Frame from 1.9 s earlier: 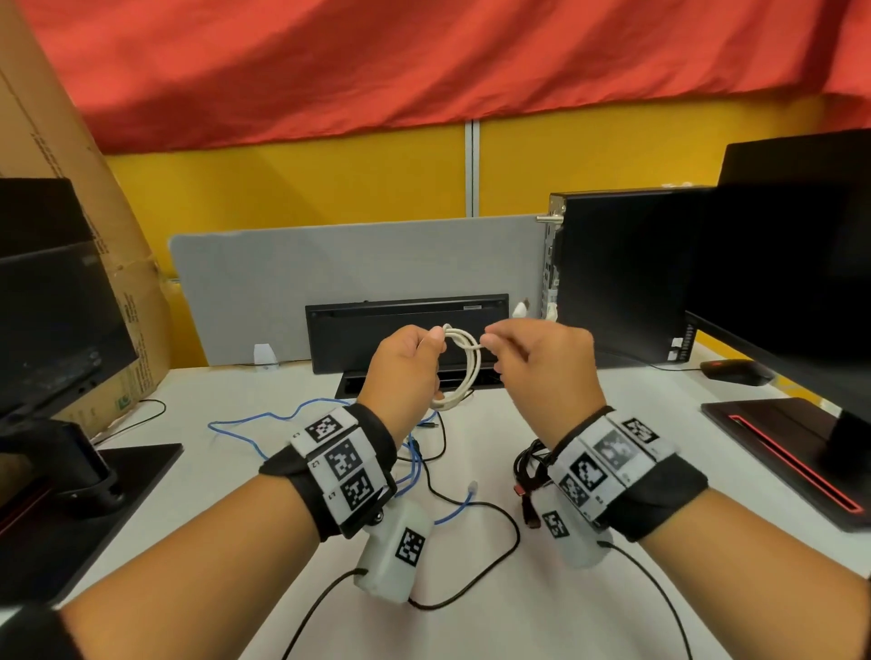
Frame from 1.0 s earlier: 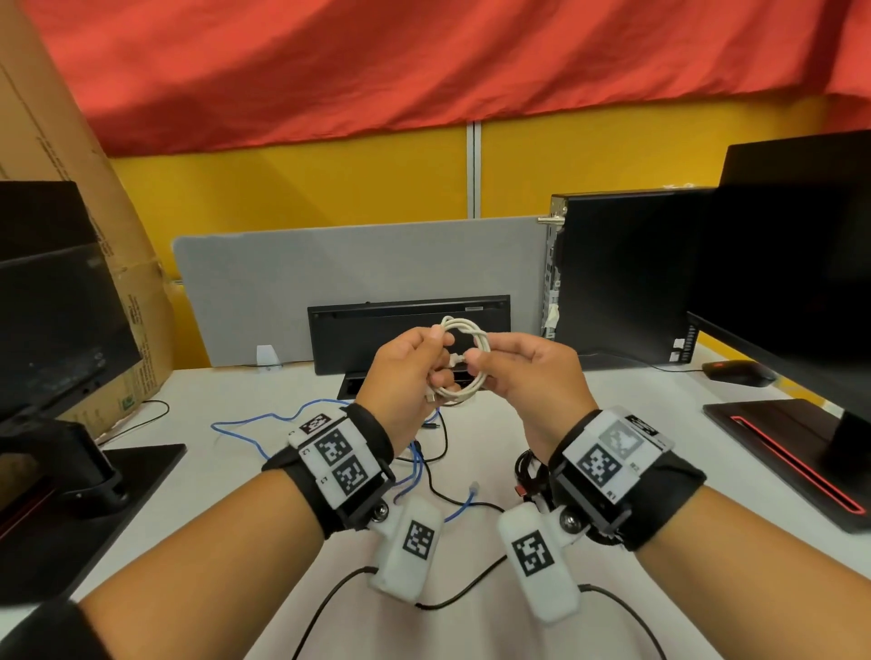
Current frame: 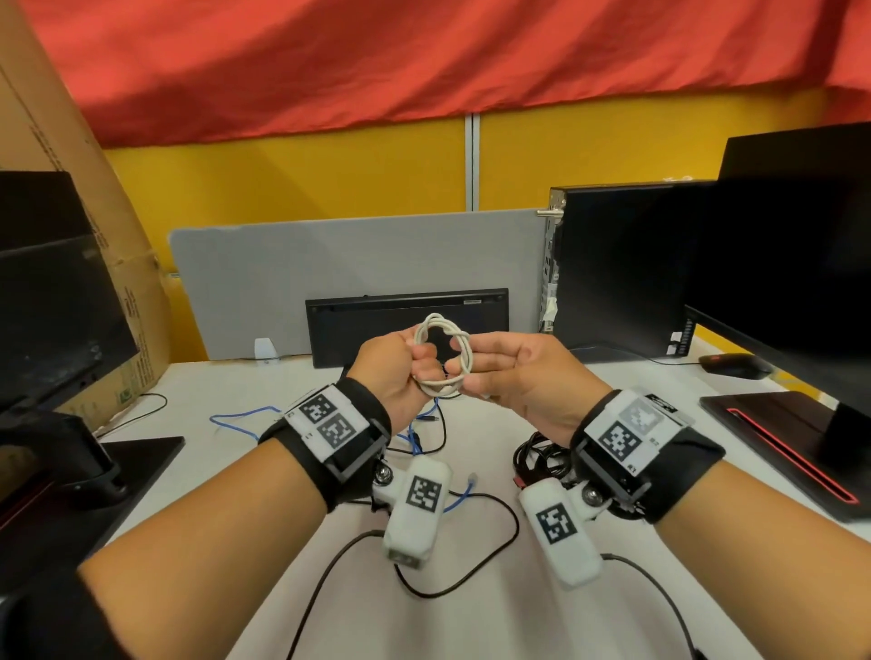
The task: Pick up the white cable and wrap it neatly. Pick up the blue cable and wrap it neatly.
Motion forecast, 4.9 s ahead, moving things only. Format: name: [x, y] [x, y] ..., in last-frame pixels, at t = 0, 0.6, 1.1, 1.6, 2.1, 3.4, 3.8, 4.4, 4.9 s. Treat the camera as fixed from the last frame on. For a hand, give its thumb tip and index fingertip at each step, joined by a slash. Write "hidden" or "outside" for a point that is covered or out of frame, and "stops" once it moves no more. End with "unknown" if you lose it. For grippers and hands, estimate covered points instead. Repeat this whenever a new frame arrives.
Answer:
white cable: [441, 355] [514, 386] [544, 438] [545, 448] stops
blue network cable: [272, 411] [272, 411] [272, 411] [272, 411] [272, 411] [356, 350] [460, 338] [475, 312] [481, 323]
left hand: [416, 354]/[435, 333] [492, 385]/[502, 379] [528, 435]/[523, 432] [514, 428]/[508, 431] [464, 515]/[438, 500] [370, 344]/[373, 366] [437, 324]/[438, 348] [417, 320]/[409, 349] [386, 311]/[376, 341]
right hand: [468, 393]/[452, 353] [537, 384]/[532, 369] [567, 432]/[566, 429] [566, 427]/[562, 423] [479, 459]/[467, 450] [579, 323]/[596, 348] [523, 324]/[502, 324] [543, 299]/[544, 315] [598, 324]/[603, 344]

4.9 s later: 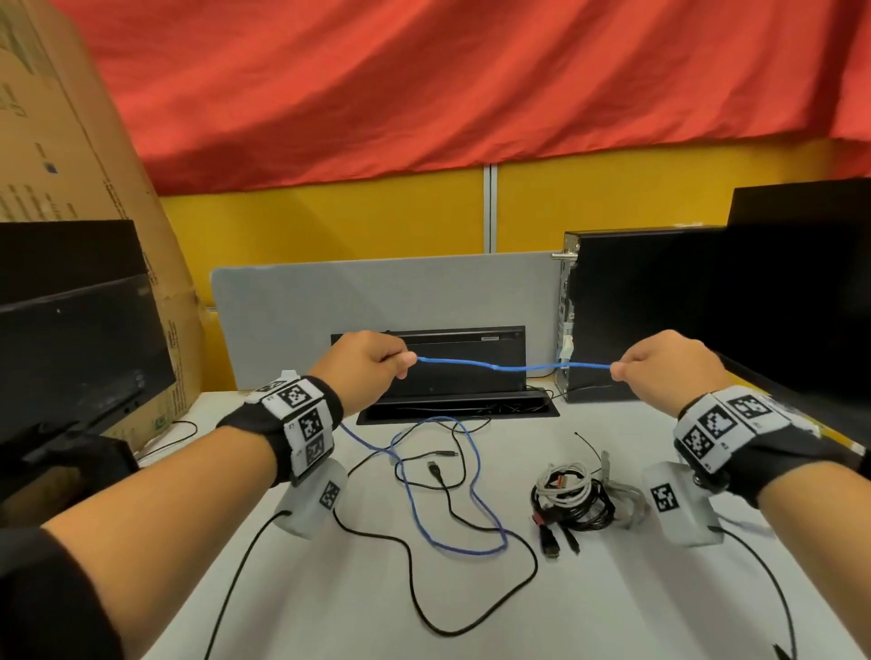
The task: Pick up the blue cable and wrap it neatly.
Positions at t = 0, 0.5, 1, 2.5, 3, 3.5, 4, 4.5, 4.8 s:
blue network cable: [504, 366] [481, 365] [508, 354] [502, 375] [515, 360] [532, 377] [556, 369] [535, 367] [595, 368]
left hand: [411, 349]/[402, 377] [474, 342]/[465, 376] [423, 361]/[409, 393] [479, 362]/[470, 394] [407, 379]/[397, 410] [385, 376]/[369, 406] [447, 371]/[433, 405] [444, 364]/[437, 402] [459, 362]/[451, 401]
right hand: [613, 364]/[619, 383] [462, 361]/[450, 363] [586, 336]/[593, 356] [475, 374]/[462, 377] [606, 332]/[613, 351] [669, 365]/[677, 384] [574, 356]/[615, 289] [520, 388]/[558, 409] [481, 384]/[470, 368]

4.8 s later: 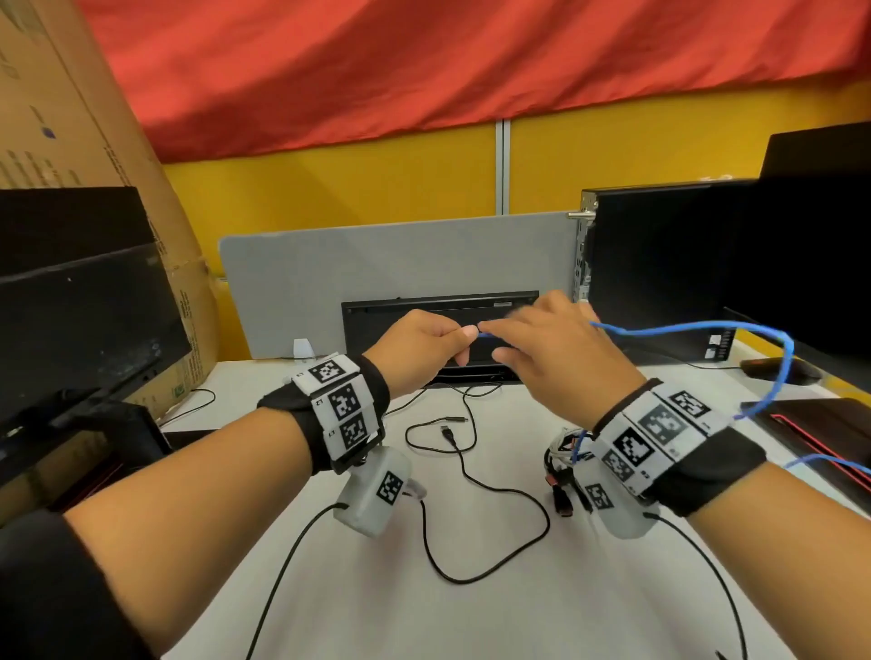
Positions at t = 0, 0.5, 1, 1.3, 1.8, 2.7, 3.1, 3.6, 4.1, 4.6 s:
blue network cable: [612, 329] [554, 304] [485, 352] [447, 365] [495, 348] [448, 359] [446, 371] [464, 348] [463, 322] [456, 330]
left hand: [471, 324]/[463, 363] [467, 336]/[472, 362] [453, 289]/[455, 263] [427, 306]/[418, 272] [485, 354]/[514, 343] [435, 322]/[437, 303] [435, 338]/[445, 304] [447, 352]/[476, 333] [456, 319]/[477, 310] [439, 312]/[458, 299]
right hand: [494, 346]/[483, 330] [597, 291]/[589, 305] [518, 388]/[517, 410] [482, 401]/[490, 427] [513, 286]/[515, 305] [500, 433]/[458, 403] [466, 393]/[480, 407] [519, 283]/[504, 300] [492, 284]/[490, 296] [482, 323]/[461, 316]

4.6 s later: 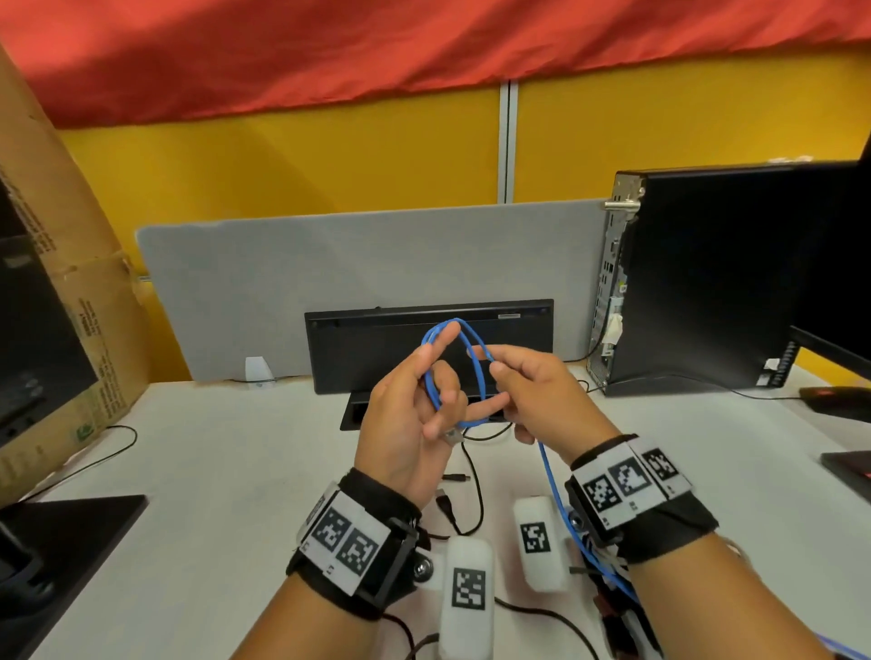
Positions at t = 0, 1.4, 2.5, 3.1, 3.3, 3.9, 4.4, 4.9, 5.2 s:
blue network cable: [459, 372] [451, 382] [394, 360] [428, 365] [426, 364] [382, 364] [428, 381] [415, 364] [374, 363]
left hand: [435, 350]/[463, 329] [445, 379]/[467, 343] [351, 330]/[373, 322] [444, 374]/[457, 347] [433, 370]/[449, 332] [394, 351]/[402, 360] [410, 350]/[443, 355] [383, 339]/[424, 322] [351, 331]/[369, 323]
right hand: [494, 359]/[465, 348] [519, 366]/[486, 368] [469, 443]/[444, 413] [485, 424]/[465, 433] [519, 394]/[479, 372] [495, 457]/[467, 425] [540, 336]/[509, 334] [472, 403]/[444, 400] [455, 423]/[432, 441]

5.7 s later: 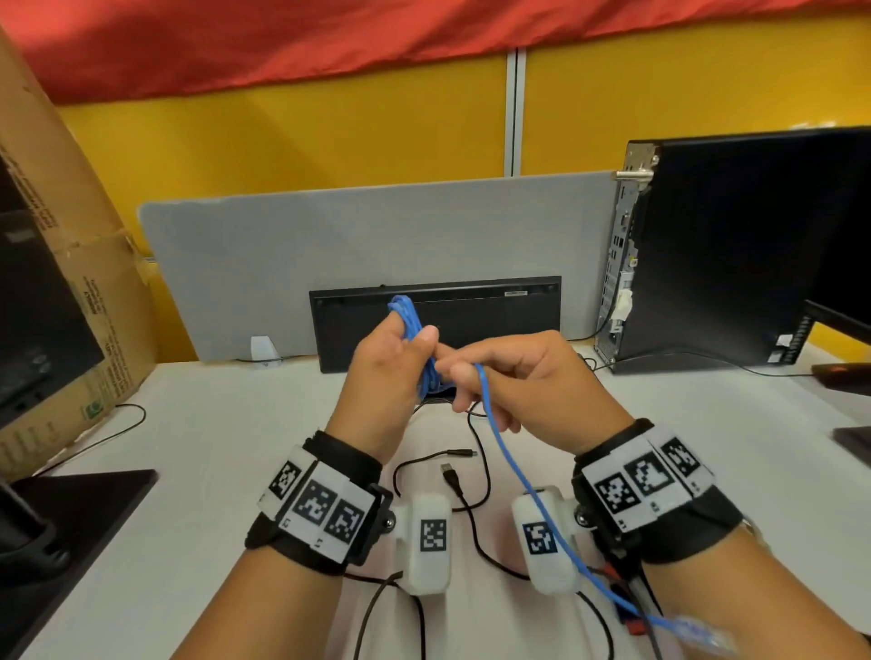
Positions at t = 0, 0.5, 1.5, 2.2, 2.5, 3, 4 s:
blue network cable: [419, 346] [477, 374] [476, 383] [463, 393] [481, 384] [446, 375] [469, 384]
left hand: [426, 328]/[431, 343] [470, 349]/[480, 392] [453, 335]/[466, 396] [423, 346]/[440, 366] [445, 328]/[459, 360] [415, 324]/[422, 359] [440, 318]/[447, 361]
right hand: [456, 368]/[438, 372] [506, 309]/[481, 328] [489, 355]/[464, 322] [449, 382]/[454, 339] [495, 317]/[452, 325] [579, 259]/[516, 267] [465, 357]/[455, 314]

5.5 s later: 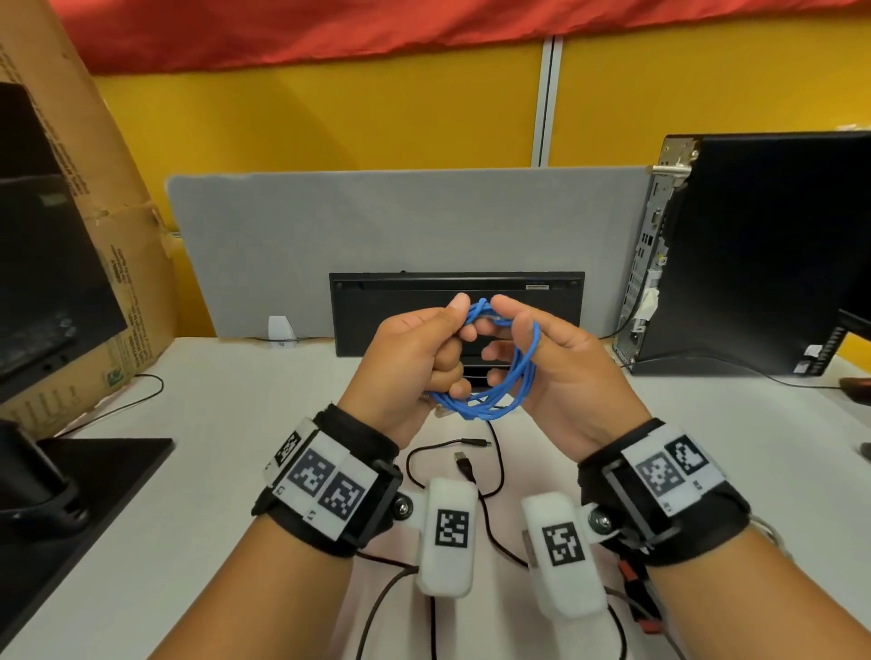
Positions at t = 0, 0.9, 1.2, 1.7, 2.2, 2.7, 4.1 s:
blue network cable: [490, 363] [468, 348] [459, 338] [465, 334] [465, 329] [472, 331] [465, 334]
left hand: [459, 297]/[472, 336] [435, 290]/[445, 327] [413, 282]/[429, 318] [412, 278]/[430, 310] [416, 280]/[439, 316] [426, 289]/[458, 314] [407, 298]/[436, 308]
right hand: [518, 319]/[487, 304] [551, 284]/[563, 297] [573, 284]/[536, 284] [516, 331]/[506, 320] [490, 315]/[477, 322] [496, 328]/[484, 321] [471, 370]/[475, 369]

